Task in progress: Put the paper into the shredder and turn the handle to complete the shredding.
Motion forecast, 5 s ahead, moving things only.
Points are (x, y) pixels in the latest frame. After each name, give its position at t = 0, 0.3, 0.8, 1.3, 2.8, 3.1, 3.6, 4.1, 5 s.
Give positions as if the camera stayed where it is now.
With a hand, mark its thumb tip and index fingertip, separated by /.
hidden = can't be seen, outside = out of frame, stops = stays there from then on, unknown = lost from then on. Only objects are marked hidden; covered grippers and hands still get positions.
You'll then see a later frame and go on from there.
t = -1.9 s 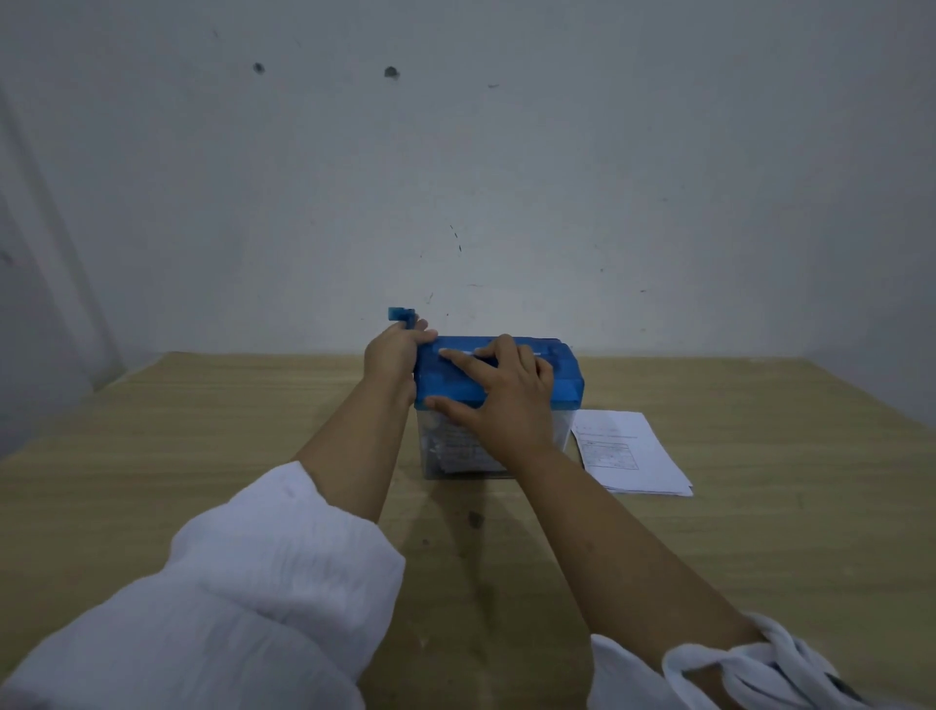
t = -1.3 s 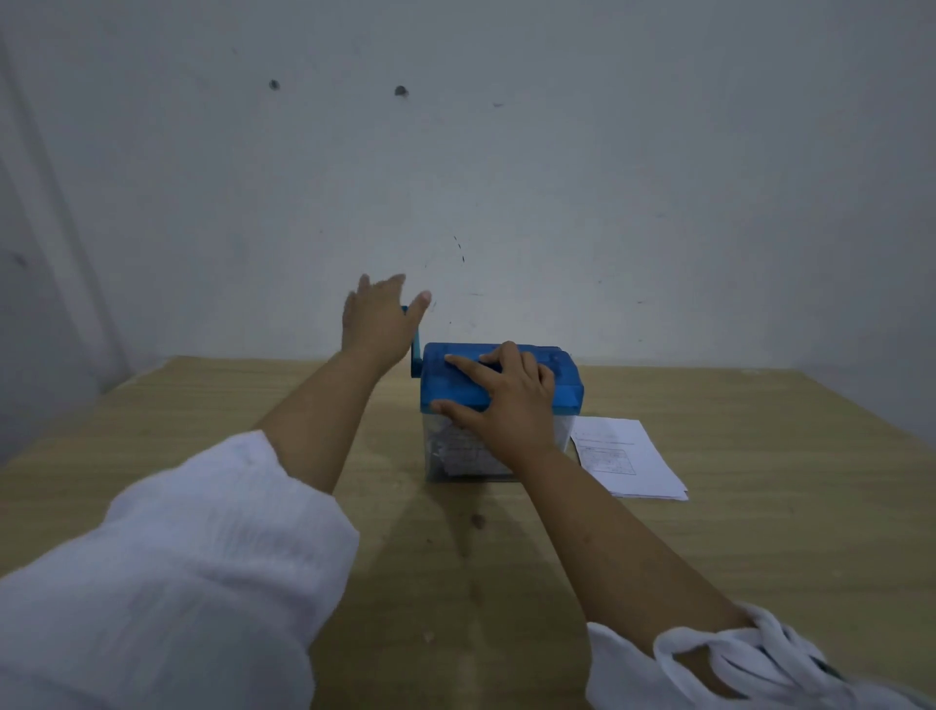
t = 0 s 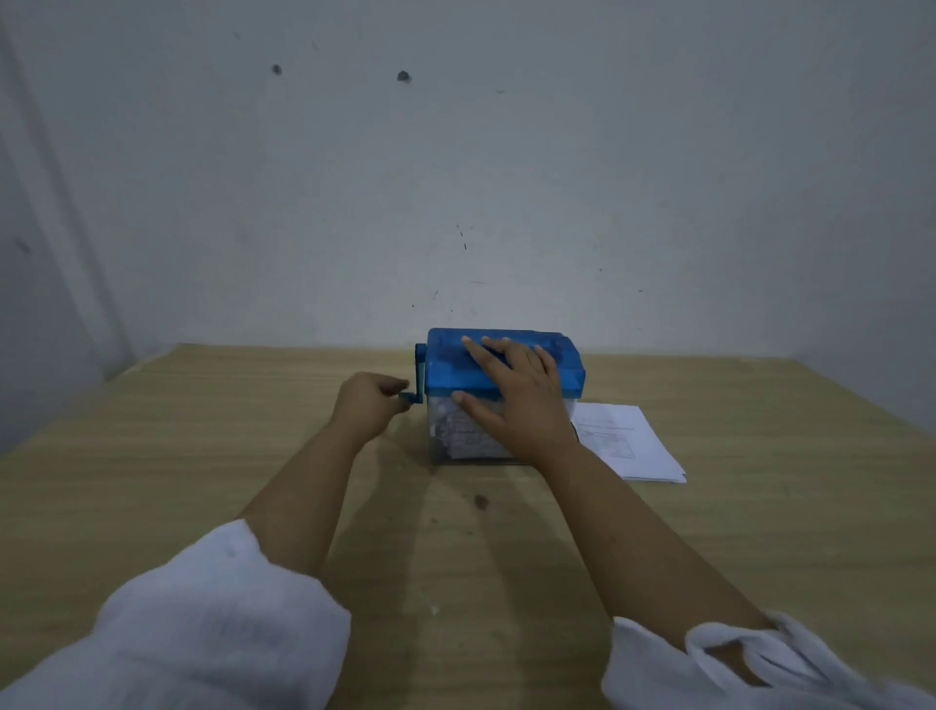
blue hand-crank paper shredder: (503, 394) (507, 396) (490, 392) (468, 395) stops
white paper sheet with printed table: (626, 442) (626, 442) (626, 442) (626, 442) (626, 442) (727, 419) (713, 420) (708, 421) (649, 324)
left hand: (401, 396)/(399, 378) (473, 350)/(486, 321) (473, 366)/(478, 327) (542, 382)/(481, 333) (626, 476)/(609, 430) (635, 485)/(617, 444) (638, 490)/(616, 443) (613, 477)/(610, 433) (577, 340)/(567, 322)
right hand: (458, 385)/(469, 337) (541, 319)/(535, 316) (560, 342)/(542, 336) (573, 376)/(555, 362) (646, 437)/(671, 435) (653, 439)/(661, 430) (672, 431)/(669, 429) (685, 422)/(676, 449) (636, 343)/(634, 341)

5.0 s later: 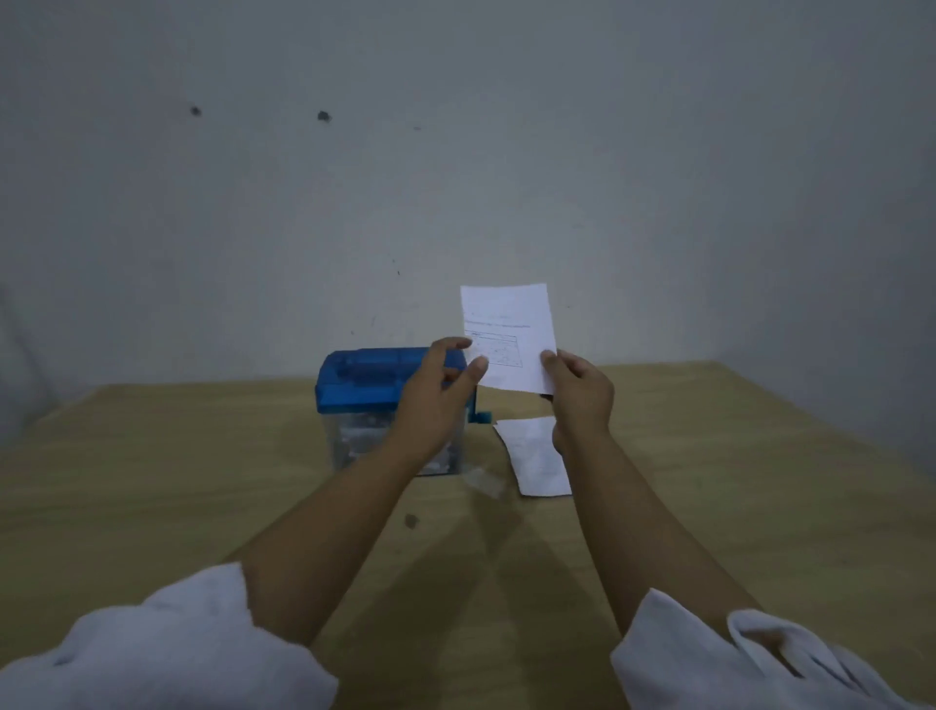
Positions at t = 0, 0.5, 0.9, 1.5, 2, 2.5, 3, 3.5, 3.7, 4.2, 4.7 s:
white paper sheet with printed table: (509, 338) (409, 323) (390, 300) (390, 311) (395, 348) stops
left hand: (481, 355)/(474, 339) (377, 321)/(385, 311) (365, 326)/(367, 318) (360, 338)/(359, 331) (438, 399)/(424, 332) (444, 396)/(431, 341) (444, 397)/(433, 345) stops
right hand: (544, 355)/(542, 353) (441, 317)/(431, 304) (424, 331)/(420, 315) (421, 338)/(438, 324) (477, 334)/(465, 336) (486, 410)/(480, 416) (491, 372)/(486, 365) (476, 324)/(482, 339) (477, 364)/(480, 369) (490, 408)/(497, 427) (488, 313)/(491, 327)

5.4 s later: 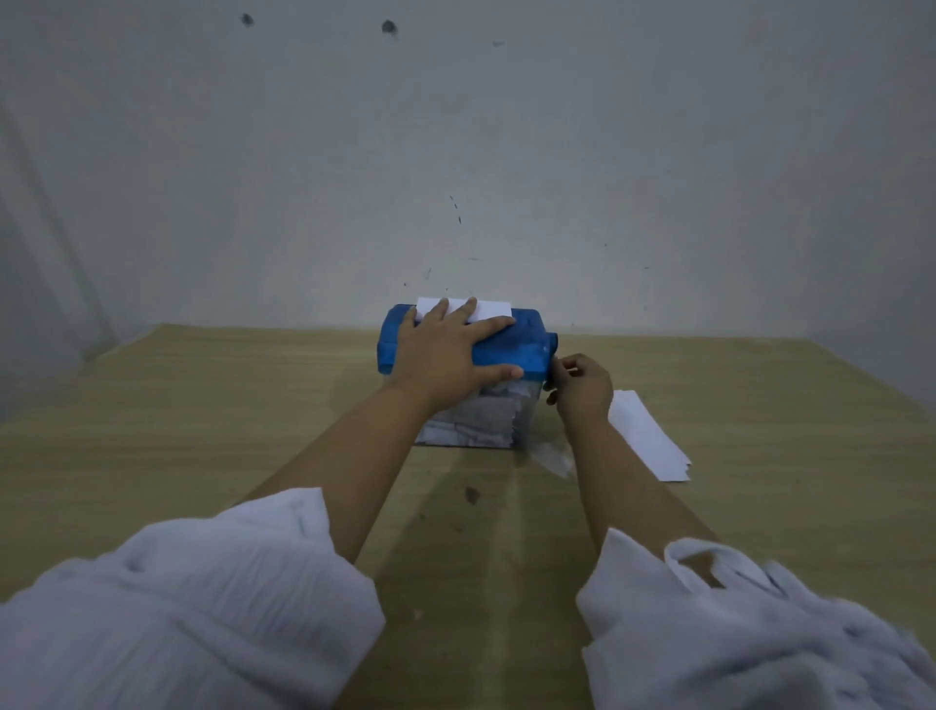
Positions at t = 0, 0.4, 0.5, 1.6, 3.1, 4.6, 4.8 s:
white paper sheet with sparse handwriting: (643, 436) (643, 436) (643, 436) (643, 436) (662, 432) (578, 296) (505, 271)
left hand: (520, 365)/(510, 311) (522, 365)/(510, 312) (521, 365)/(509, 313) (523, 365)/(510, 310) (627, 478)/(616, 438) (522, 325)/(532, 312) (458, 296)/(467, 285)
right hand: (553, 358)/(552, 377) (573, 385)/(573, 406) (589, 355)/(574, 376) (547, 366)/(550, 384) (656, 429)/(663, 425) (607, 293)/(594, 304) (547, 287)/(560, 262)

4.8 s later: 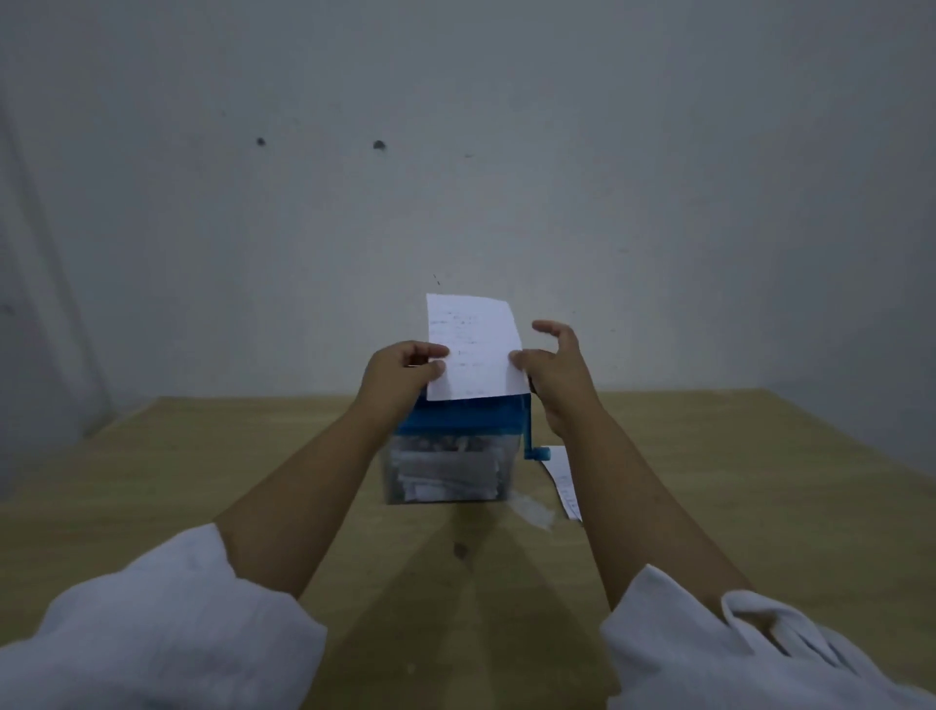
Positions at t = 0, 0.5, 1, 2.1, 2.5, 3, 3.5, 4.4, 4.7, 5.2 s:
white paper sheet with sparse handwriting: (475, 347) (457, 332) (453, 329) (451, 369) stops
left hand: (440, 363)/(447, 353) (427, 355)/(431, 343) (426, 368)/(426, 361) (502, 420)/(484, 366) (502, 420)/(493, 371) (501, 418)/(490, 370) (504, 419)/(487, 370) (502, 417)/(490, 374) (501, 415)/(492, 372) (494, 413)/(490, 367)
right hand: (516, 353)/(527, 331) (496, 348)/(481, 341) (491, 355)/(479, 347) (547, 415)/(541, 416) (541, 339)/(540, 342) (524, 409)/(520, 411) (533, 430)/(536, 445) (553, 376)/(553, 379) (551, 355)/(551, 365) (543, 352)/(520, 383)

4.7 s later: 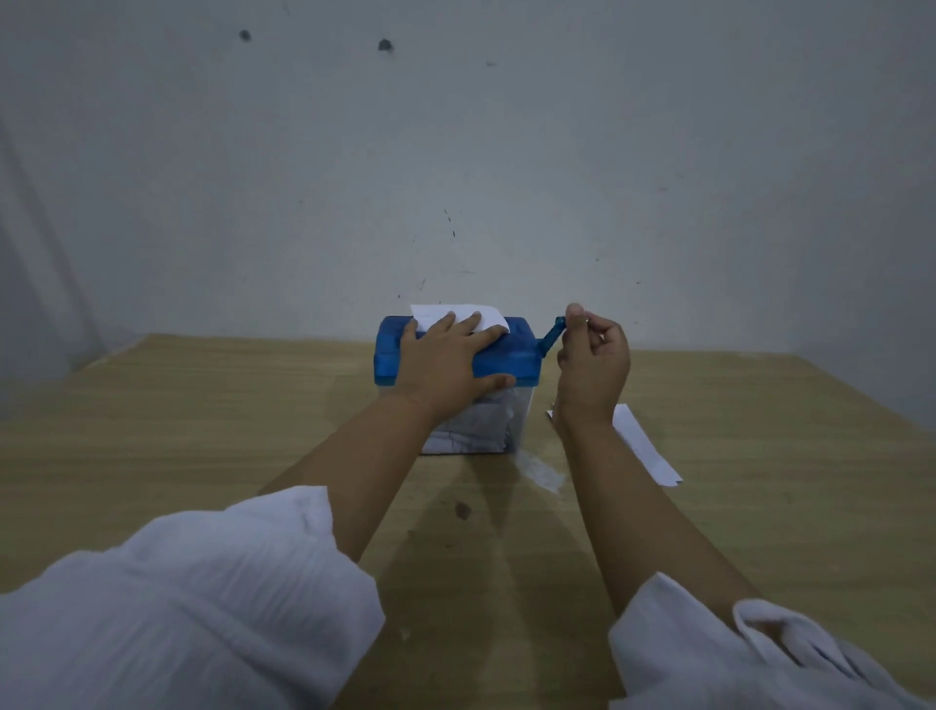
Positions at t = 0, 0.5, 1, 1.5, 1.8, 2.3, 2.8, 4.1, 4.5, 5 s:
right hand: (574, 305)/(574, 317) (566, 302)/(536, 336) (540, 280)/(538, 327) (536, 378)/(538, 391) (543, 385)/(546, 407) (581, 291)/(572, 316) (559, 312)/(541, 328) (547, 389)/(559, 403) (558, 335)/(566, 344) (543, 296)/(536, 303)

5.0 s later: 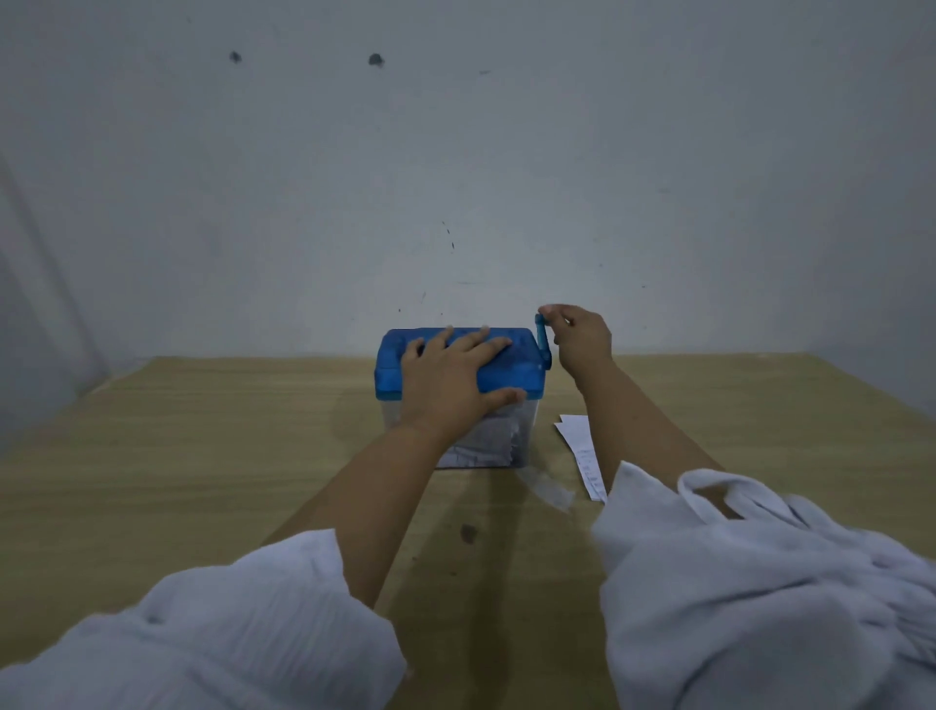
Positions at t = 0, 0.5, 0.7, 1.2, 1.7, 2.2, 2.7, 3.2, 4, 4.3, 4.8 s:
white paper sheet with dense handwriting: (584, 455) (584, 455) (584, 455) (584, 455) (708, 486) (746, 462) (566, 360) (451, 281) (457, 335) (455, 311) (465, 315)
left hand: (523, 381)/(504, 327) (518, 386)/(503, 337) (546, 443)/(555, 393) (625, 502)/(613, 476) (625, 513)/(617, 478) (605, 480)/(600, 460) (510, 375)/(511, 362) (427, 318)/(434, 309) (432, 343)/(437, 333) (431, 349)/(430, 348) (423, 344)/(431, 343)
right hand: (546, 307)/(539, 314) (556, 387)/(547, 412) (616, 416)/(608, 419) (639, 456)/(666, 452) (665, 447)/(668, 454) (705, 428)/(691, 437) (588, 348)/(578, 351) (505, 299)/(492, 293) (511, 330)/(506, 315) (510, 332)/(503, 317) (518, 341)/(512, 325)

